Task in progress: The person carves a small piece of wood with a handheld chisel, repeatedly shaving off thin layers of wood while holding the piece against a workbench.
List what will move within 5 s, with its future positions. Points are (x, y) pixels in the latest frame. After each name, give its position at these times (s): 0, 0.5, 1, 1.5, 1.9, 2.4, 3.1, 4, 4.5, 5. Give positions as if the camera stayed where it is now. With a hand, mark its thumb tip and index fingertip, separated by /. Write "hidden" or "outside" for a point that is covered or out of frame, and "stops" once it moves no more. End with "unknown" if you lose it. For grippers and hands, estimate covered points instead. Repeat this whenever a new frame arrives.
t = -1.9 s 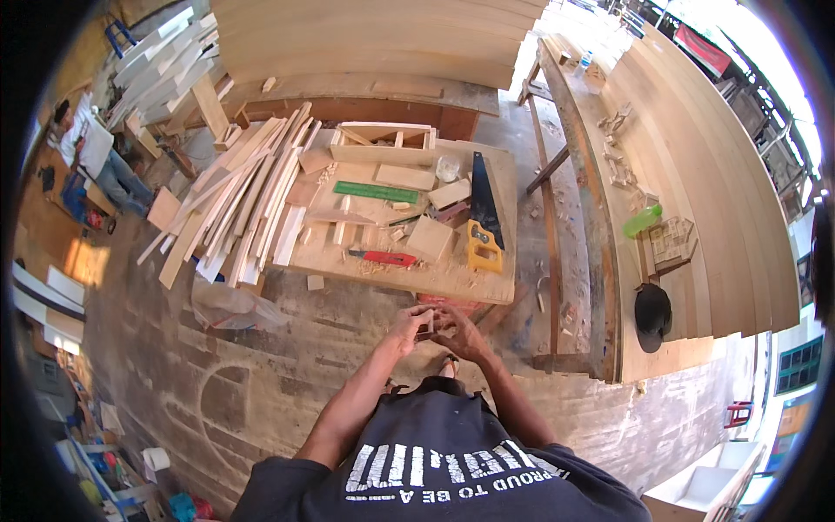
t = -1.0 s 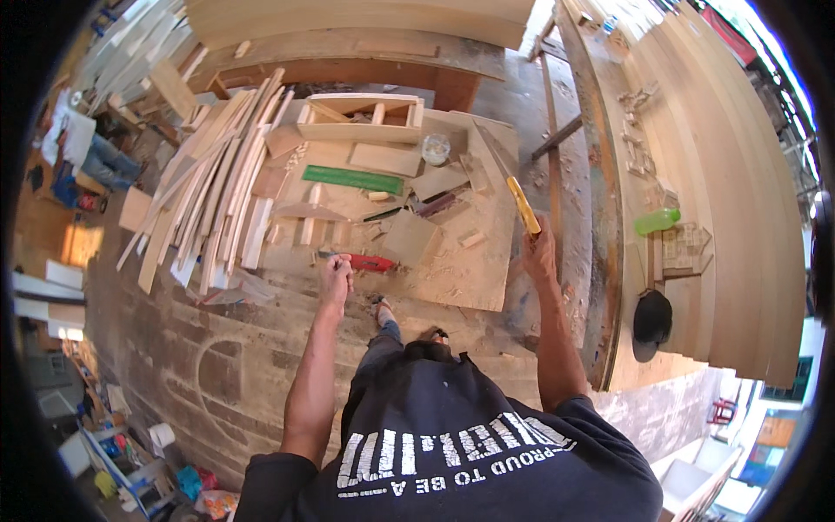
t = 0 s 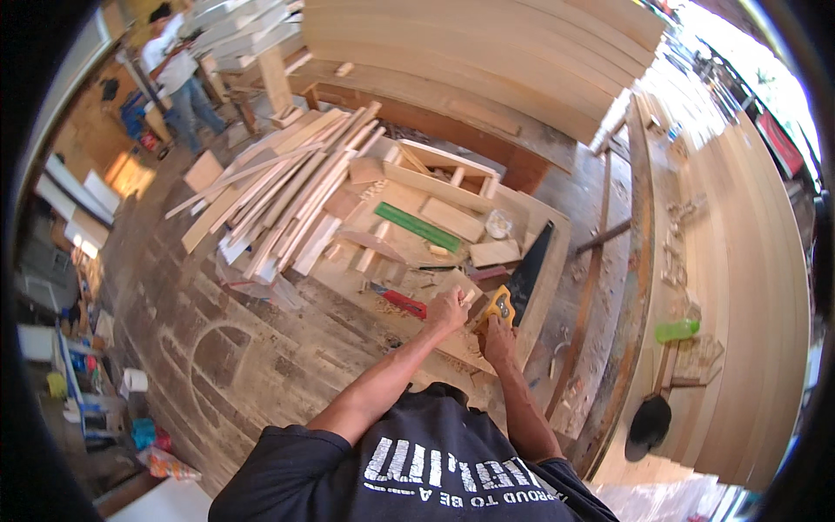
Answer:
hand saw with yellow handle: (519, 283) (516, 292) (516, 292) (516, 292) (516, 292) (516, 292) (516, 292) (585, 334) (543, 367) (550, 369)
small wood piece: (468, 296) (456, 307) (456, 319) (441, 338) (443, 333) (472, 336) (478, 348) (499, 342) (510, 339) (524, 351)
left hand: (468, 305)/(461, 295) (460, 310)/(457, 303) (456, 316)/(455, 315) (441, 324)/(442, 332) (440, 326)/(444, 334) (470, 330)/(473, 330) (474, 342)/(469, 353) (492, 333)/(497, 328) (508, 342)/(513, 335) (517, 351)/(530, 344)
right hand: (483, 336)/(490, 322) (464, 300)/(461, 297) (466, 325)/(467, 327) (449, 342)/(452, 345) (451, 338)/(452, 338) (473, 340)/(476, 329) (492, 348)/(499, 341) (592, 382)/(596, 369) (527, 413)/(535, 404) (537, 411)/(546, 402)

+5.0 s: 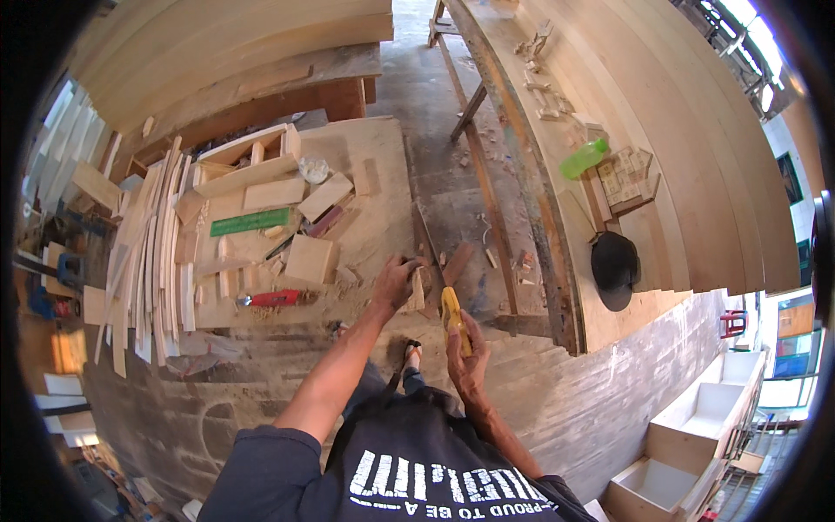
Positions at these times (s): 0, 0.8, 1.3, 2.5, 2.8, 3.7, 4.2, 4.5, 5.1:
hand saw with yellow handle: (441, 278) (434, 281) (436, 284) (412, 219) (381, 218) stops
red utility knife: (274, 299) (274, 299) (274, 299) (274, 299) (274, 299) (274, 299) (264, 299) (287, 295) (349, 342)
small wood piece: (417, 270) (415, 269) (417, 272) (331, 317) (305, 330) (299, 300) (250, 297) (258, 300) (337, 312)
left hand: (410, 274)/(419, 260) (408, 286)/(411, 276) (409, 283)/(417, 278) (376, 297)/(375, 284) (308, 333)/(310, 330) (300, 302)/(302, 299) (245, 301)/(247, 296) (258, 307)/(262, 306) (335, 315)/(338, 324)
right hand: (455, 329)/(462, 313) (449, 313)/(453, 305) (458, 313)/(458, 308) (415, 276)/(421, 250) (377, 279)/(376, 252) (365, 289)/(362, 278) (287, 306)/(278, 292) (306, 305)/(304, 292) (352, 345)/(362, 346)

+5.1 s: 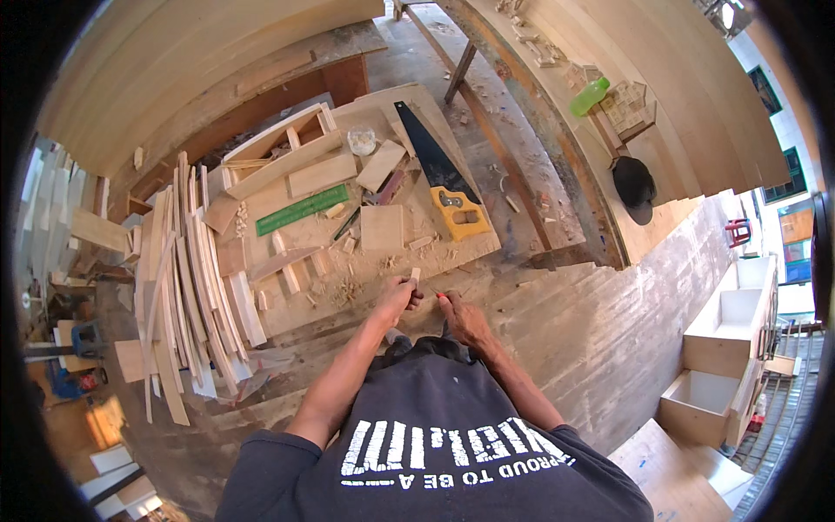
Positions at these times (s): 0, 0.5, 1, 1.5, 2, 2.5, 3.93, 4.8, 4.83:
red utility knife: (442, 299) (435, 279) (440, 278) (430, 280) (428, 280) (426, 280) (420, 289) stops
small wood piece: (415, 277) (399, 268) (411, 268) (414, 270) (412, 266) (412, 267) (402, 273) stops
left hand: (414, 280)/(417, 289) (395, 281)/(398, 269) (398, 283)/(413, 264) (398, 283)/(408, 266) (400, 281)/(408, 264) (403, 282)/(408, 271) (399, 276)/(398, 279) (401, 273)/(398, 272) (402, 271)/(399, 271)
right hand: (443, 302)/(448, 302) (440, 283)/(440, 291) (443, 280)/(443, 288) (434, 281)/(433, 288) (430, 280)/(432, 287) (427, 281)/(430, 291) (422, 292)/(432, 295) stops

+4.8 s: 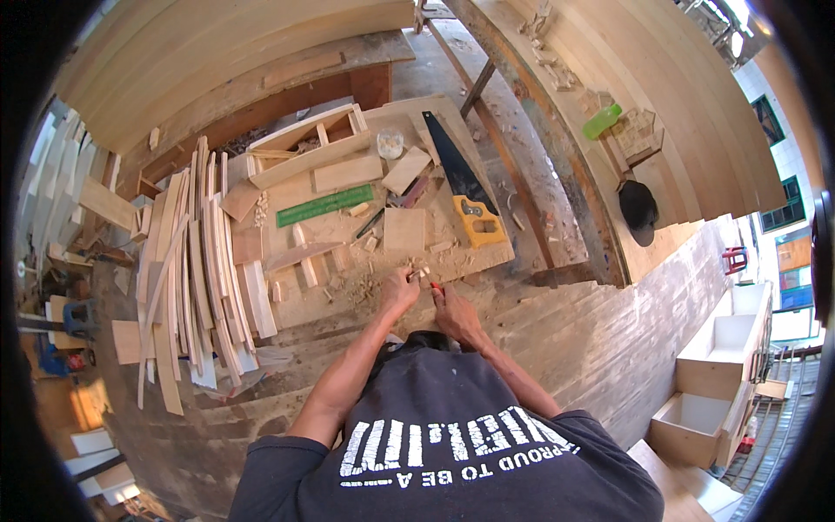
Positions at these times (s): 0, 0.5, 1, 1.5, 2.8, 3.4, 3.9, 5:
red utility knife: (436, 287) (476, 283) (476, 276) (472, 272) (453, 270) (445, 273) (419, 299) (419, 303)
small wood piece: (420, 273) (440, 246) (438, 248) (435, 251) (435, 258) (428, 256) (405, 285) (404, 284)
left hand: (418, 274)/(414, 274) (437, 251)/(434, 246) (430, 254)/(430, 250) (431, 257)/(430, 252) (427, 258)/(425, 259) (425, 268)/(425, 262) (400, 289)/(399, 286) (404, 291)/(402, 289)
right hand: (438, 291)/(446, 295) (473, 286)/(476, 290) (474, 278)/(478, 285) (467, 276)/(472, 279) (456, 270)/(455, 281) (447, 279)/(449, 285) (421, 302)/(428, 307) (421, 306)/(428, 310)

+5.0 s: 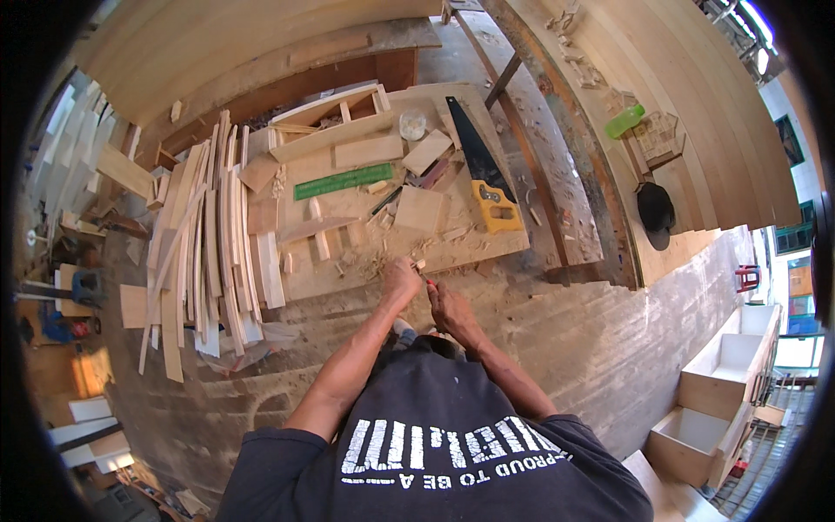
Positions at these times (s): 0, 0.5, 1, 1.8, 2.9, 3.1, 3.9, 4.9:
red utility knife: (431, 284) (426, 280) (426, 274) (428, 277) (429, 274) (426, 267) (428, 282) (425, 281)
right hand: (433, 288)/(439, 293) (426, 284)/(434, 287) (425, 278)/(433, 283) (427, 281)/(436, 286) (430, 275)/(437, 289) (427, 270)/(434, 281) (428, 284)/(437, 293) (423, 281)/(430, 295)

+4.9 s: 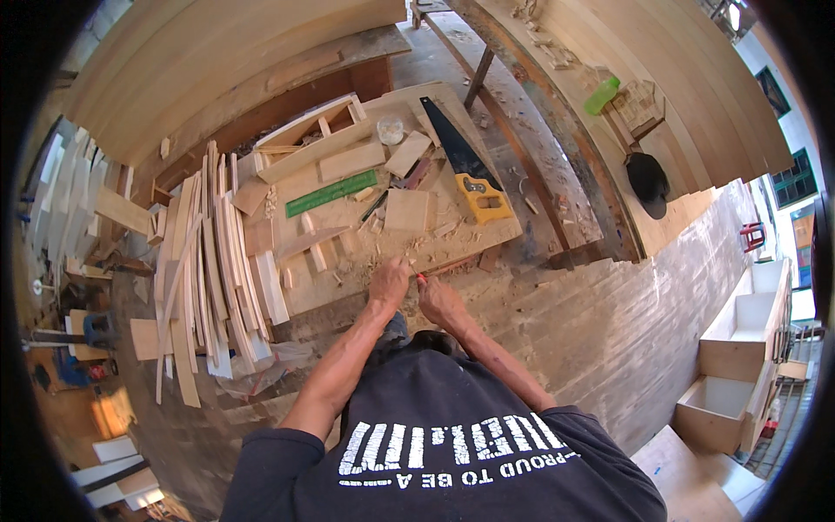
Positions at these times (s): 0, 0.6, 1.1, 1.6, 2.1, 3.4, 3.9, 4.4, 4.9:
right hand: (420, 279)/(429, 293) (420, 277)/(430, 291) (424, 273)/(432, 286) (427, 275)/(438, 286) (437, 275)/(440, 284) (427, 277)/(438, 287) stops

